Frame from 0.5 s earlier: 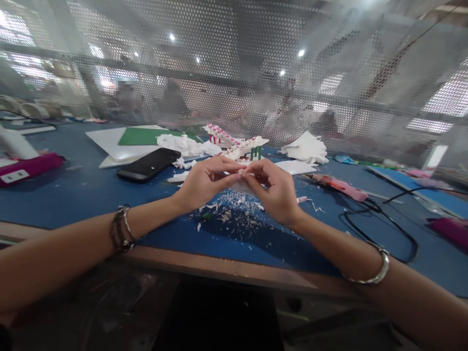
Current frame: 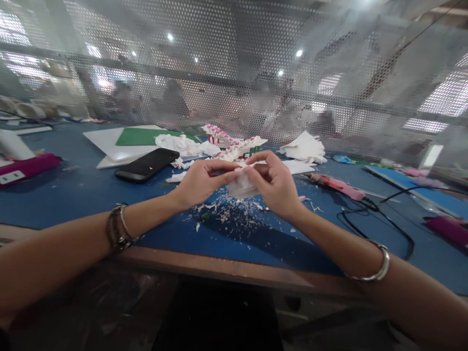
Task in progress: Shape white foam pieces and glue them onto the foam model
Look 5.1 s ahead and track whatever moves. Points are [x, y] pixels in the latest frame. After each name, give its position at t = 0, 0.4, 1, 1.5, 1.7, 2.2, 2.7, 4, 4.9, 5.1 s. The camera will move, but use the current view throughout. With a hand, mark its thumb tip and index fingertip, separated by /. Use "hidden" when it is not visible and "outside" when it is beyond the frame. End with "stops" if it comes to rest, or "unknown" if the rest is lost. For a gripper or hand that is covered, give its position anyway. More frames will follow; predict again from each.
right hand: [245, 170]/[247, 168] [244, 175]/[242, 170] [242, 179]/[237, 176] [243, 181]/[239, 180] [241, 178]/[242, 179] [240, 177]/[247, 179] [245, 172]/[246, 173] [242, 174]/[246, 171] [241, 182]/[236, 174] [241, 181]/[236, 176]

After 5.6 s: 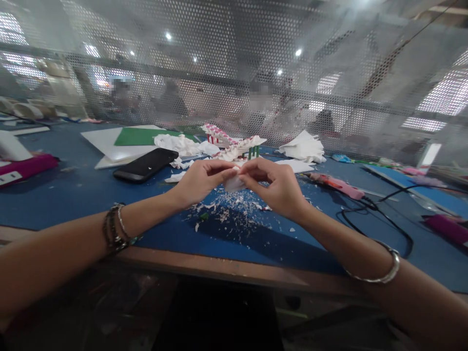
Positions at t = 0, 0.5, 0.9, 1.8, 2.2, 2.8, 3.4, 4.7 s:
small white foam piece: [234, 180] [235, 180] [237, 183] [234, 181] [235, 182] [236, 178] [238, 174] [240, 172]

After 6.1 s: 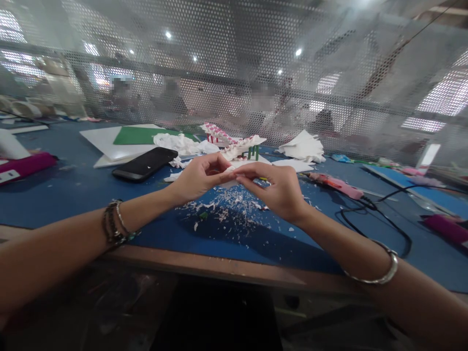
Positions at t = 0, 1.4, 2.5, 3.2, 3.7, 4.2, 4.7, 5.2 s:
left hand: [238, 177]/[229, 174] [235, 179]/[233, 176] [236, 176]/[232, 173] [237, 178]/[232, 174] [236, 180]/[234, 180] [236, 182]/[235, 179] [236, 176]/[242, 170] [235, 179]/[251, 165]
right hand: [240, 180]/[232, 176] [240, 182]/[233, 177] [242, 178]/[231, 175] [242, 180]/[232, 178] [241, 181]/[236, 180] [239, 180]/[242, 181] [238, 175]/[244, 177] [240, 175]/[241, 177]

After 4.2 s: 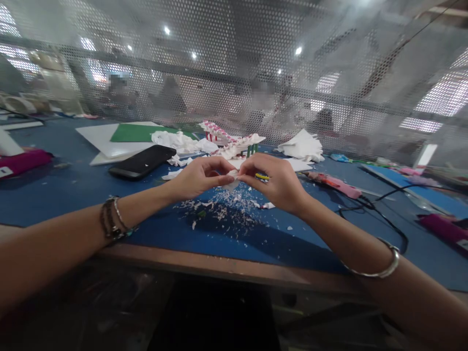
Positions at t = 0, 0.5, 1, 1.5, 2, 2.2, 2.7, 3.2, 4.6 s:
small white foam piece: [233, 176] [235, 171] [235, 170] [234, 171] [235, 168] [235, 169] [235, 167] [235, 170] [239, 184]
left hand: [235, 180]/[234, 177] [235, 174]/[241, 168] [234, 177]/[250, 163] [235, 176]/[242, 169] [237, 177]/[241, 149] [236, 177]/[241, 167] [241, 174]/[244, 162] [237, 177]/[239, 170] [238, 188]/[239, 185]

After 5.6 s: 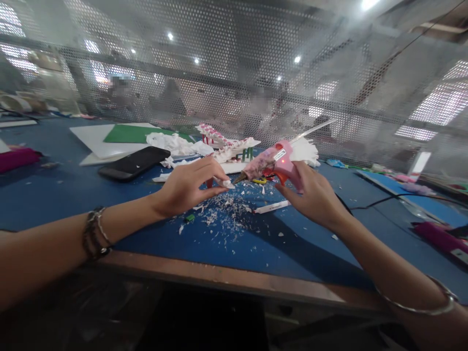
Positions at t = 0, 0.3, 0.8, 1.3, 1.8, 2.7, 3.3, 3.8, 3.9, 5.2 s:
pink hot glue gun: [272, 161] [272, 162] [272, 162] [272, 162] [273, 161] [313, 173] [311, 180] stops
left hand: [226, 189]/[225, 184] [227, 189]/[227, 185] [227, 189]/[227, 184] [226, 188]/[226, 182] [225, 187]/[224, 182] [225, 180]/[222, 178] [227, 185]/[223, 181] [230, 188]/[225, 186] [230, 190]/[226, 188] [230, 196]/[234, 194]
right hand: [275, 185]/[282, 169] [277, 185]/[282, 168] [278, 183]/[282, 169] [280, 182]/[283, 169] [280, 182]/[284, 169] [309, 182]/[313, 185] [289, 167]/[293, 165] [232, 195]/[228, 180] [232, 197]/[226, 182] [234, 193]/[231, 188]

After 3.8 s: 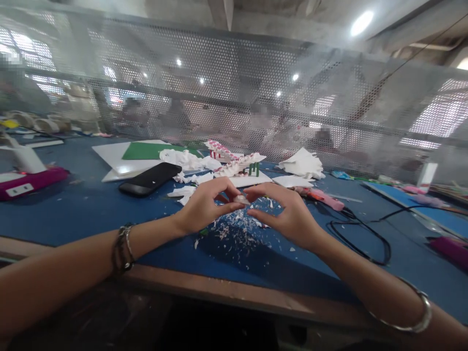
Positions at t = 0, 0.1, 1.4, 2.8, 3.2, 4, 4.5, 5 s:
small white foam piece: [241, 200] [241, 202] [243, 207] [244, 214] [243, 214] [244, 210] [245, 216] [246, 229]
left hand: [243, 204]/[238, 202] [244, 206]/[239, 204] [243, 212]/[247, 209] [244, 218]/[247, 215] [244, 219]/[248, 215] [245, 215]/[248, 212] [247, 222]/[250, 219] [246, 236]/[251, 233]
right hand: [246, 211]/[242, 196] [246, 213]/[240, 198] [248, 209]/[244, 204] [248, 216]/[248, 210] [248, 216]/[249, 210] [247, 218]/[248, 207] [247, 221]/[254, 212] [252, 234]/[258, 221]

